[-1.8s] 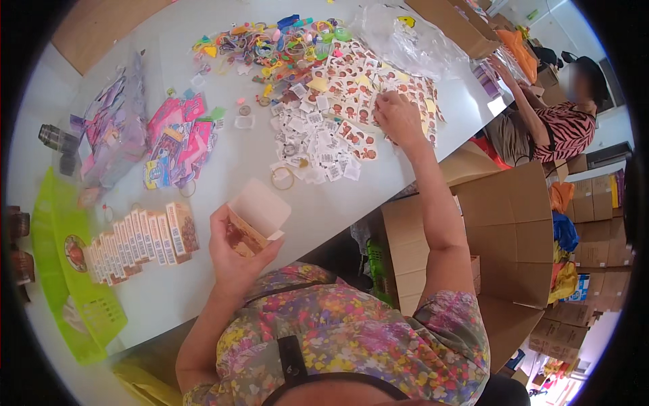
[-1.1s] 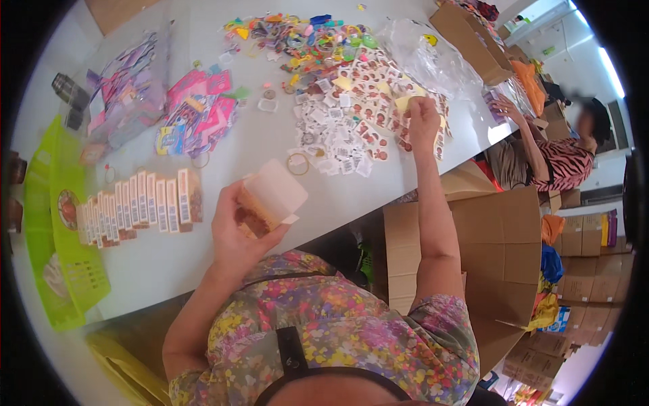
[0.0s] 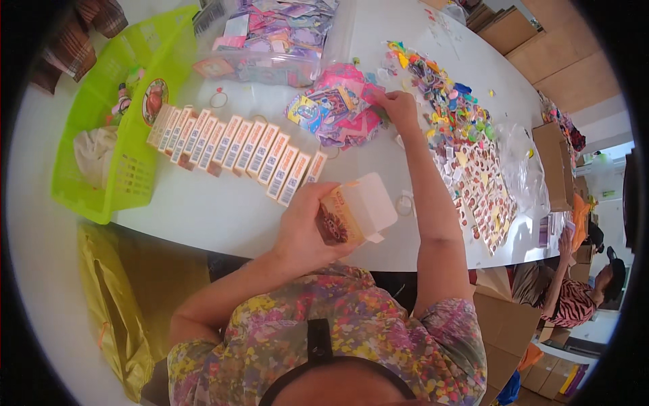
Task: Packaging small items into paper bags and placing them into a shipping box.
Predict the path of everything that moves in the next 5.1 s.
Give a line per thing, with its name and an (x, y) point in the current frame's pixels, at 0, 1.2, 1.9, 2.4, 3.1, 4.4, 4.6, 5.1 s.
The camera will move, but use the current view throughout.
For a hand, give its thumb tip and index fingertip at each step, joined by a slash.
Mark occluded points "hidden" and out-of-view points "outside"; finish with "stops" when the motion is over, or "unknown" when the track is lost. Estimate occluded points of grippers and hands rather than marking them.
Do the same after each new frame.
small orange cartoon box: (343, 215) (340, 198) (354, 201) (368, 195) (353, 235) (345, 260) (343, 260) (346, 231)
pink card with a blue star: (371, 94) (396, 194) (376, 189) (378, 177) (356, 213) hidden hidden hidden
left hand: (354, 239)/(336, 185) (347, 210)/(330, 169) (358, 219)/(350, 172) (379, 220)/(354, 171) (346, 244)/(340, 207) (349, 239)/(346, 233) (344, 244)/(341, 237) (336, 239)/(335, 218)
right hand: (380, 98)/(388, 96) (427, 194)/(431, 191) (389, 196)/(391, 188) (383, 209)/(408, 185) (368, 233)/(382, 207) (363, 248)/(359, 240) (364, 249)/(359, 240) (363, 231)/(361, 208)

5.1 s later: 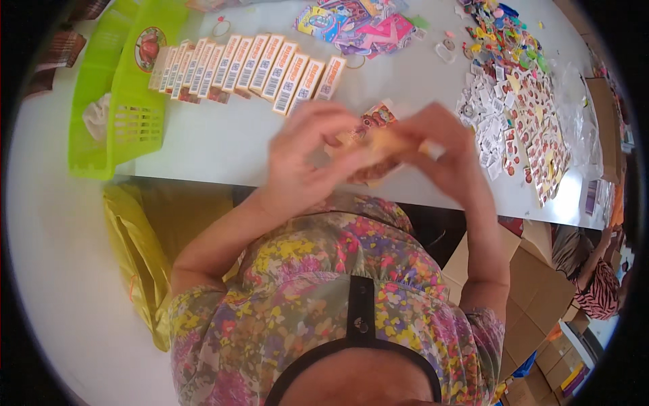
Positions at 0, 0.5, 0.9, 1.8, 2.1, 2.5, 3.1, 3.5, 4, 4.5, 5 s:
small orange cartoon box: (377, 154) (343, 88) (352, 99) (362, 89) (370, 89) (385, 83) (392, 74) (391, 74) (384, 77) (384, 76) (393, 85)
row of small orange boxes: (246, 67) (246, 67) (246, 67) (270, 61) (273, 61) (266, 60) (274, 109) (271, 105) (269, 76) (266, 78) (260, 79)
left hand: (364, 163)/(361, 135) (343, 129)/(349, 110) (343, 129)/(343, 118) (200, 51)/(173, 54) (211, 54)/(180, 59) (194, 67)/(163, 62) (194, 118)/(167, 116) (224, 131)/(168, 122) (217, 96)/(158, 93) (229, 98)/(159, 91) (229, 99)/(159, 89)
right hand: (400, 155)/(397, 127) (356, 94)/(347, 71) (396, 138)/(383, 106) (359, 89)/(362, 88) (364, 87)/(368, 92) (365, 80)/(375, 74) (391, 72)/(383, 64) (365, 105)/(379, 62) (342, 64)/(374, 48) (359, 71)/(385, 43) (274, 116)/(249, 70)

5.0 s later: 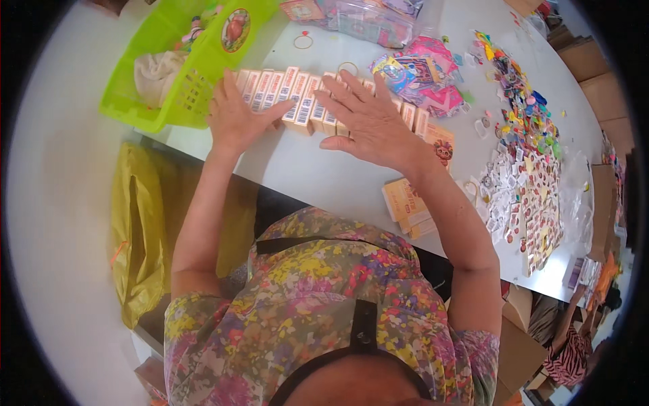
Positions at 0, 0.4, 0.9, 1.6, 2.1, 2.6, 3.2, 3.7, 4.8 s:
row of small orange boxes: (330, 104) (320, 106) (323, 104) (312, 103) (320, 110) (318, 107) (336, 109) stops
small orange cartoon box: hidden hidden (261, 95) (265, 96) (271, 95) (268, 99) (251, 114) (310, 114) (344, 154)
left hand: (290, 110)/(226, 71) (292, 133)/(239, 71) (288, 134)/(237, 67) (280, 130)/(255, 78) (282, 129)/(261, 76) (281, 132)/(258, 77) (254, 128)/(240, 110) (290, 135)/(278, 105) (342, 158)/(343, 126)
right hand: (331, 141)/(324, 92) (290, 65)/(299, 58) (403, 63)/(399, 50) (267, 54)/(278, 74) (266, 60)/(275, 66) (312, 65)/(319, 57) (266, 82)/(273, 82) (325, 124)/(322, 90) (377, 142)/(372, 126)

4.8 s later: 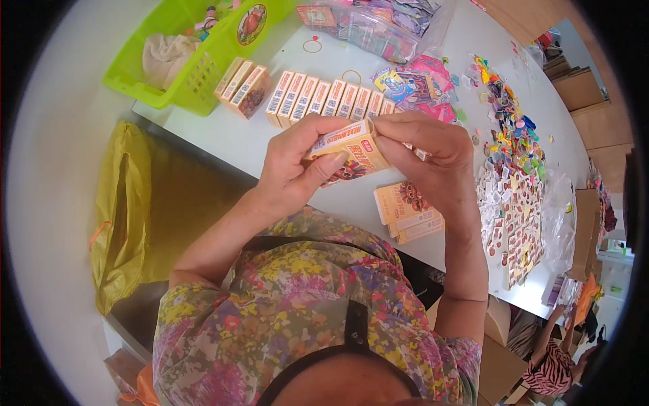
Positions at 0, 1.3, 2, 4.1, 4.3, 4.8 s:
row of small orange boxes: (330, 104) (330, 104) (330, 104) (330, 104) (330, 104) (348, 111)
small orange cartoon box: (347, 152) (350, 211) (349, 215) (265, 86) (271, 91) (280, 79)
left hand: (344, 156)/(347, 126) (353, 229)/(350, 204) (348, 217)/(352, 189) (232, 99)/(223, 82) (260, 104)/(233, 80) (280, 88)/(253, 70)
right hand: (380, 143)/(377, 127) (370, 205)/(366, 191) (371, 210)/(363, 193) (291, 74)/(283, 56) (291, 77)/(276, 66) (455, 149)/(457, 143)

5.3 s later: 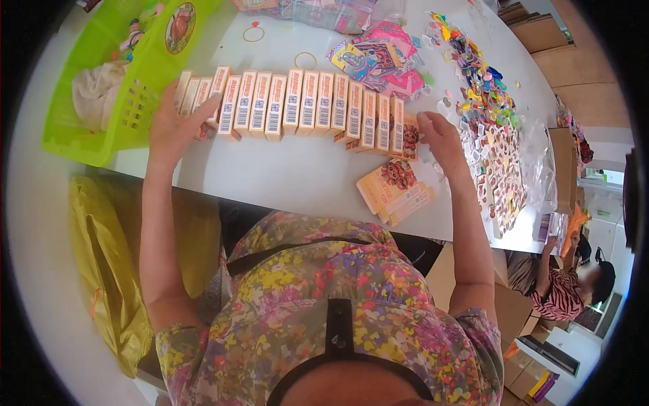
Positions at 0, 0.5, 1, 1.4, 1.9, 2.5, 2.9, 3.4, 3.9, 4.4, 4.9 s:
small orange cartoon box: (411, 136) (401, 122) (405, 117) (399, 111) (396, 114) (385, 127) (390, 130) (384, 148) (384, 148) (391, 130) (389, 128)
row of small orange boxes: (299, 101) (293, 101) (286, 89) (290, 109) (284, 106) (278, 115) (271, 120) (266, 121) (267, 124) (283, 119) (286, 122)
small orange cartoon box: (216, 94) (220, 96) (208, 88) (212, 103) (206, 113) (212, 124) (200, 128) (198, 127) (199, 126) (209, 123) (224, 120)
left hand: (217, 98)/(184, 78) (232, 108)/(192, 81) (224, 110)/(165, 76) (207, 108)/(170, 107) (209, 114)/(172, 106) (210, 117)/(171, 107) (203, 120)/(154, 112) (222, 157)/(155, 117) (207, 146)/(151, 114) (180, 114)/(181, 107) (208, 116)/(191, 101)
right hand: (420, 115)/(420, 116) (412, 104)/(403, 102) (390, 124)/(397, 96) (396, 124)/(404, 99) (383, 124)/(393, 97) (361, 107)/(375, 100) (377, 103)/(388, 94) (284, 82)/(286, 74) (318, 77)/(317, 63) (395, 109)/(383, 126) (379, 109)/(379, 127)

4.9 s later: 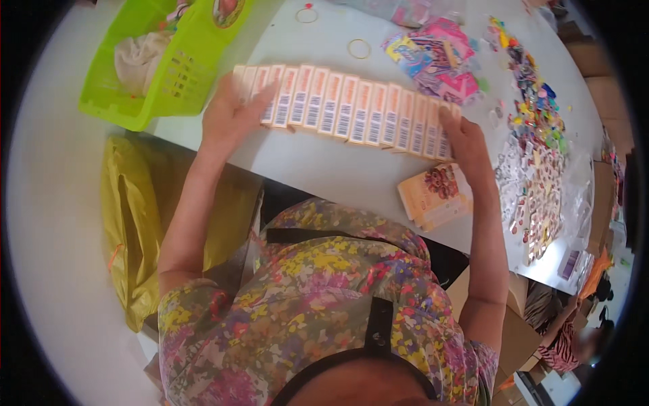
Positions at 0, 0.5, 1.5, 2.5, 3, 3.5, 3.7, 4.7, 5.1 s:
small orange cartoon box: (453, 133) (468, 142) hidden hidden (474, 340) (457, 325) (456, 328) hidden hidden
row of small orange boxes: (348, 108) (353, 105) (543, 332) (479, 349) (454, 330) (439, 320) (440, 325) (456, 333) (456, 333)
small orange cartoon box: (287, 96) (274, 100) hidden hidden hidden hidden hidden hidden hidden
left hand: (271, 90)/(251, 73) (290, 147)/(220, 73) (526, 213)/(529, 207) (473, 311)/(454, 319) (451, 302)/(425, 298) (444, 305)/(430, 294) (430, 322)/(435, 310) (483, 322)/(491, 321) (447, 254)/(461, 251)
right hand: (443, 111)/(439, 128) (456, 127)/(452, 136) (558, 343)/(563, 338) (495, 358)/(493, 366) (472, 334)/(471, 337) (452, 319)/(455, 324) (451, 321)/(456, 327) (440, 302)/(446, 300) (465, 300)/(475, 297)

